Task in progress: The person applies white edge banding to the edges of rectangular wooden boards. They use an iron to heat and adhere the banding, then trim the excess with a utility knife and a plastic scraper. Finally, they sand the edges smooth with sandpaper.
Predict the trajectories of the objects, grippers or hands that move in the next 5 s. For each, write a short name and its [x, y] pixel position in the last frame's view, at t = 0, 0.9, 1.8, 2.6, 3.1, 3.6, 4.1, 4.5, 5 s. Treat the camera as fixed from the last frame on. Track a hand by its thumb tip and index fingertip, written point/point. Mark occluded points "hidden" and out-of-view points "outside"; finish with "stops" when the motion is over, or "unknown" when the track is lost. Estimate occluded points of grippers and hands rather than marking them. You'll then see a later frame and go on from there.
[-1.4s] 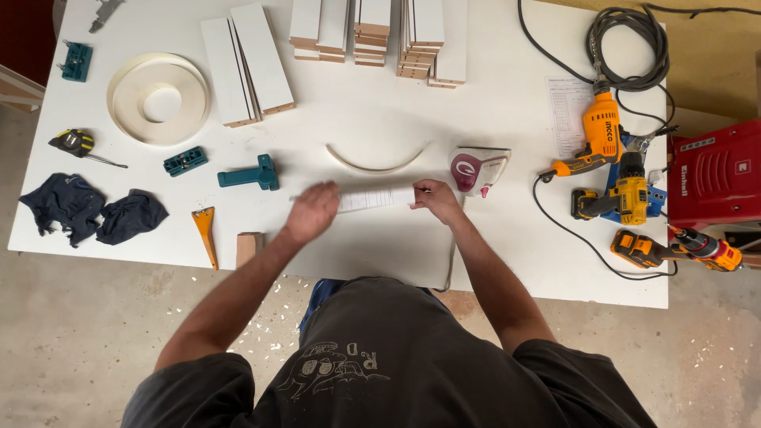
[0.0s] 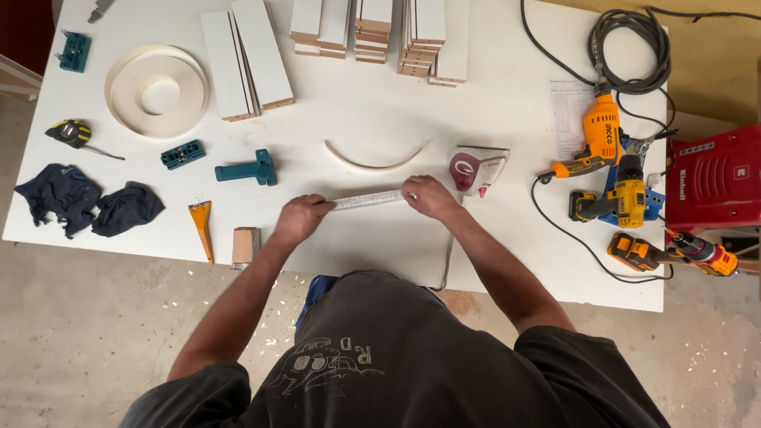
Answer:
white rectangular board: [366, 202] [354, 201] [353, 204] stops
folded white paper sheet: [366, 200] [362, 199] [366, 201] [341, 209] stops
white and purple clothes iron: [476, 170] [476, 170] [426, 196] [381, 201] [329, 209] [365, 203] [425, 194] [398, 198] [350, 205]
left hand: [328, 208]/[334, 207] [371, 202]/[373, 202] [371, 203]/[372, 204] [283, 203]/[273, 203] [285, 214]/[286, 206] [306, 207]/[285, 204] [305, 206]/[285, 205] [305, 206]/[285, 205] [309, 219]/[302, 219]
right hand: [406, 196]/[408, 198] [421, 199]/[425, 199] [422, 190]/[441, 189] [370, 197]/[391, 189] [314, 208]/[338, 199] [349, 201]/[375, 191] [421, 189]/[441, 184] [388, 192]/[410, 185] [335, 202]/[362, 193]

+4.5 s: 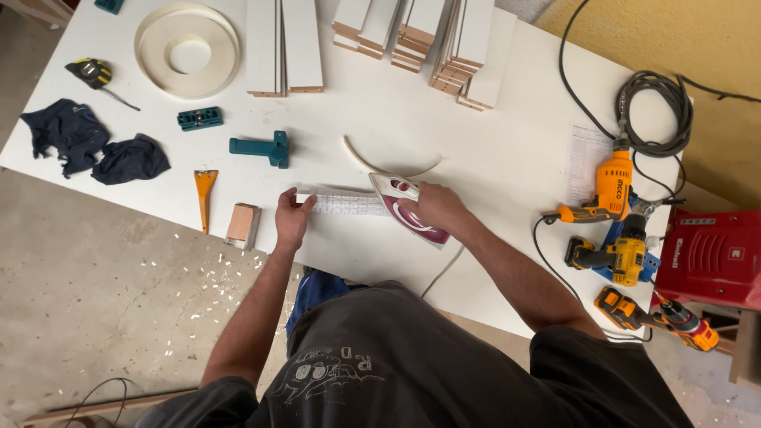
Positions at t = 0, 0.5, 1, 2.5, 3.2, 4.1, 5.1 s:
white and purple clothes iron: [409, 208] [361, 205] [332, 205] [315, 205] [337, 208] [328, 203] [420, 211]
left hand: [314, 196]/[293, 191] [315, 210]/[307, 207] [307, 208]/[306, 210] [280, 213]/[291, 203] [286, 214]/[296, 204] [307, 211]/[309, 212] [315, 198]/[320, 213]
right hand: [401, 200]/[423, 198] [347, 199]/[374, 196] [318, 198]/[344, 195] [302, 200]/[328, 194] [325, 204]/[352, 196] [316, 198]/[339, 196] [414, 206]/[435, 203]

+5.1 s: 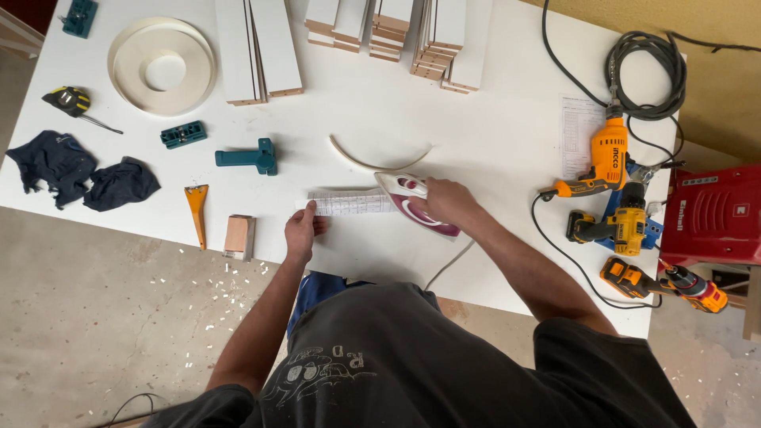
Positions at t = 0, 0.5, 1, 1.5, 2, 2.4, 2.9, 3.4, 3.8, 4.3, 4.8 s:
white rectangular board: [369, 204] [371, 205] [366, 200] [366, 200] [366, 200] [360, 198] [340, 196] [343, 198] [351, 196] [340, 195] [342, 194]
folded white paper sheet: [363, 203] [370, 204] [327, 103] stops
white and purple clothes iron: [417, 203] [439, 199] [500, 176] [492, 183] stops
small wooden block: [238, 234] [238, 234] [238, 234] [241, 222] [387, 237] [424, 198] [388, 190] [299, 196] [301, 200] [386, 198] [401, 191]
left hand: [312, 202]/[318, 215] [321, 204]/[321, 211] [236, 165]/[232, 170] [248, 231]/[224, 217] [390, 251]/[383, 228] [324, 211]/[318, 198] [303, 207]/[297, 196] stops
right hand: [410, 199]/[431, 194] [433, 196]/[453, 189] [491, 195]/[504, 200] [477, 204]/[490, 212] [384, 230]/[385, 221] [414, 212]/[426, 191] [382, 204]/[388, 185] [295, 205]/[301, 189] [300, 210]/[298, 187] [382, 210]/[386, 187] [397, 206]/[403, 187]

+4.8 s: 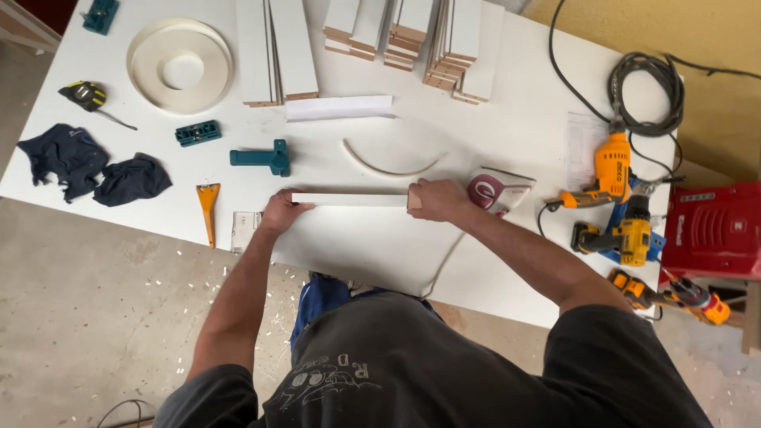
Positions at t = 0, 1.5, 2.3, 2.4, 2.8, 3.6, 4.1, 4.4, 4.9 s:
white rectangular board: [354, 200] [349, 202] [326, 191] [309, 180] [355, 163] [298, 269] [282, 345] outside outside
small wooden block: [415, 199] [390, 201] [358, 230] [332, 207] [312, 183] stops
teal T-shaped end cutter: [263, 157] [263, 157] [263, 157] [263, 157] [263, 157] [221, 253] [202, 348] [192, 405] outside
left hand: [316, 210]/[308, 201] [316, 209]/[308, 200] [283, 218]/[279, 211] [269, 219]/[267, 214] [269, 216]/[267, 191] [202, 249]/[206, 221] [248, 322]/[204, 322] [250, 407]/[232, 400] outside
right hand: [412, 213]/[417, 195] [392, 207]/[395, 197] [362, 242]/[358, 217] [336, 216]/[339, 187] [357, 148]/[360, 140] [286, 257]/[282, 248] [261, 346]/[255, 336] [262, 410]/[191, 353] outside/[160, 409]

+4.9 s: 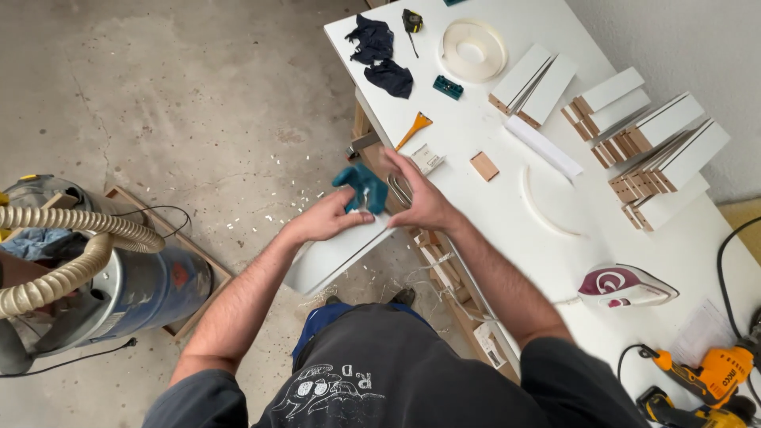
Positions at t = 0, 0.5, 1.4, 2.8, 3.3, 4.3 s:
white rectangular board: [340, 252] [391, 222] [362, 235] [377, 229] [448, 213] [462, 242]
teal T-shaped end cutter: [363, 190] [309, 185] [316, 163] [308, 176] [330, 152] [476, 121]
left hand: [371, 220]/[358, 212] [293, 155]/[323, 178] [336, 154]/[352, 171] [301, 188]/[300, 159] [343, 163]/[333, 165] [466, 128]/[472, 117]
right hand: [384, 237]/[385, 150] [381, 246]/[389, 230] [365, 234]/[350, 224] [387, 235]/[386, 225] [466, 199]/[445, 198] [469, 269]/[469, 274]

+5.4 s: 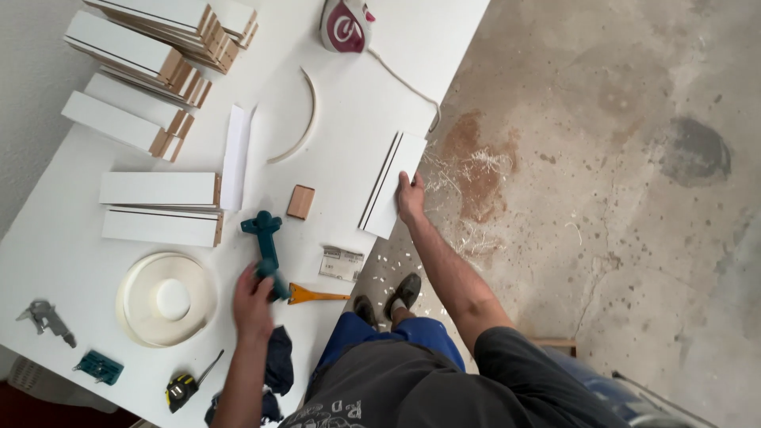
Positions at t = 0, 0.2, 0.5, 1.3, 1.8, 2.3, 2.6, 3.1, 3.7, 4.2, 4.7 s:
white rectangular board: [394, 184] [394, 179] [394, 179] [392, 183] [393, 182] [393, 179] [395, 178] [398, 170] [398, 174] [373, 152] [387, 178]
teal rectangular edge trimmer: [272, 281] [340, 237] [398, 227] [388, 247] [390, 238] [432, 140] [482, 139] [459, 233] [462, 264] [453, 273] [441, 275]
left hand: [269, 279]/[251, 263] [328, 239]/[328, 213] [390, 226]/[392, 209] [402, 183]/[397, 160] [396, 178]/[397, 160] [396, 178]/[398, 159] [402, 181]/[399, 156] [420, 186]/[425, 167] [417, 199]/[402, 162] [363, 154]/[361, 143] [403, 188]/[399, 187]
right hand: [402, 171]/[410, 169] [416, 180]/[428, 175] [399, 222]/[403, 212] [390, 241]/[398, 228] [386, 226]/[397, 214] [426, 124]/[439, 119] [491, 126]/[496, 129] [465, 226]/[472, 219] [468, 260]/[478, 249] [458, 269]/[467, 258] [445, 272]/[455, 260]

